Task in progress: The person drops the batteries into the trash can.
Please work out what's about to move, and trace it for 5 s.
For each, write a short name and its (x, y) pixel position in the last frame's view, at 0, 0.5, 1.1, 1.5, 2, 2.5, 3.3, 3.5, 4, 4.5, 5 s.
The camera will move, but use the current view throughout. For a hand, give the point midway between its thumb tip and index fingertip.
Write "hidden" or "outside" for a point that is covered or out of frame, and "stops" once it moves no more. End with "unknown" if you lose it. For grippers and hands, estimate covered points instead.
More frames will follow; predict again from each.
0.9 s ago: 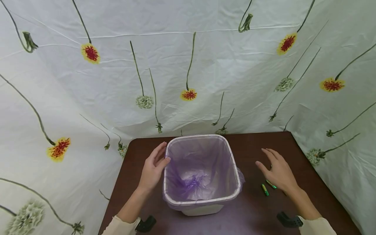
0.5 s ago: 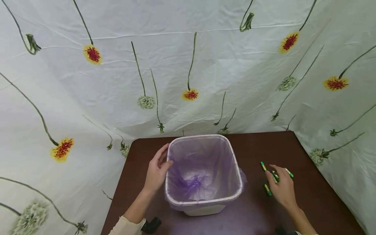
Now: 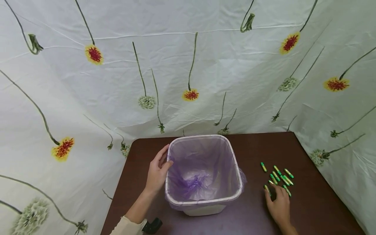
green and gold battery: (267, 190) (268, 190) (269, 190) (268, 188) (264, 173) (262, 161) (252, 148) (250, 146) (240, 142) (221, 141) (207, 146)
right hand: (259, 187) (261, 190) (261, 189) (260, 187) (257, 173) (253, 162) (244, 149) (241, 147) (231, 143) (212, 143) (202, 144)

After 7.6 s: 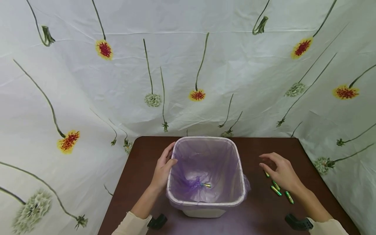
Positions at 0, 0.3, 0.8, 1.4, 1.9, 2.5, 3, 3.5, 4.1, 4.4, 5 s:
green and gold battery: (276, 191) (276, 191) (276, 191) (276, 191) (274, 191) (274, 192) (274, 191) (273, 186) (269, 174) (265, 168) (260, 160)
right hand: (252, 161) (257, 166) (263, 176) (267, 188) (267, 191) (266, 192) (265, 190) (264, 185) (258, 174) (255, 167) (251, 160)

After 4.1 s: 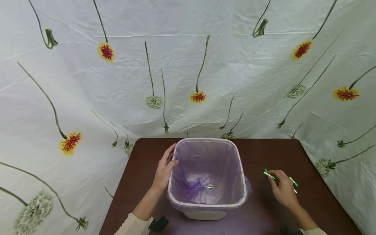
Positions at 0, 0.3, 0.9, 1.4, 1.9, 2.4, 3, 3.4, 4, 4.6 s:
green and gold battery: (270, 176) (265, 169) (261, 161) (256, 153) (242, 145) (224, 144) (208, 155) (203, 184) stops
right hand: (259, 175) (256, 169) (252, 161) (247, 154) (233, 146) (214, 146) (204, 141) (210, 143) (221, 145) (232, 147)

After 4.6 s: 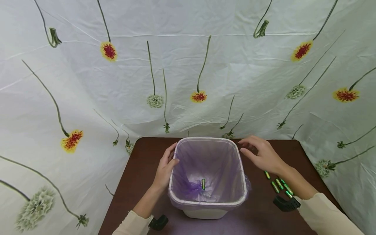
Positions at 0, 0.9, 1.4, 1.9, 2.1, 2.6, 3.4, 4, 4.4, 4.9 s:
right hand: (233, 147) (248, 153) (254, 157) (259, 162) (261, 165) (262, 175) (267, 185) (265, 187) (266, 188) (269, 185)

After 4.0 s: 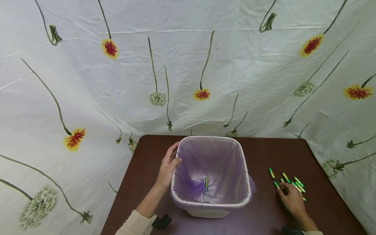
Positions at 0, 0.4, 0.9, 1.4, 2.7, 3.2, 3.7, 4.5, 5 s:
green and gold battery: (278, 187) (278, 188) (281, 185) (281, 176) (269, 149) (261, 141) (241, 140) (222, 141) (203, 175)
right hand: (270, 187) (270, 187) (273, 185) (271, 175) (262, 150) (253, 141) (232, 141) (214, 142) (206, 140)

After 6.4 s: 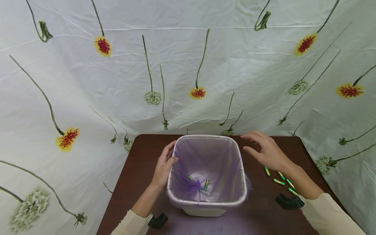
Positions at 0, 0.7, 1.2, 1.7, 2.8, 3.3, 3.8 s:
right hand: (234, 143) (251, 148) (261, 153) (268, 159) (283, 184) (285, 192) (284, 191)

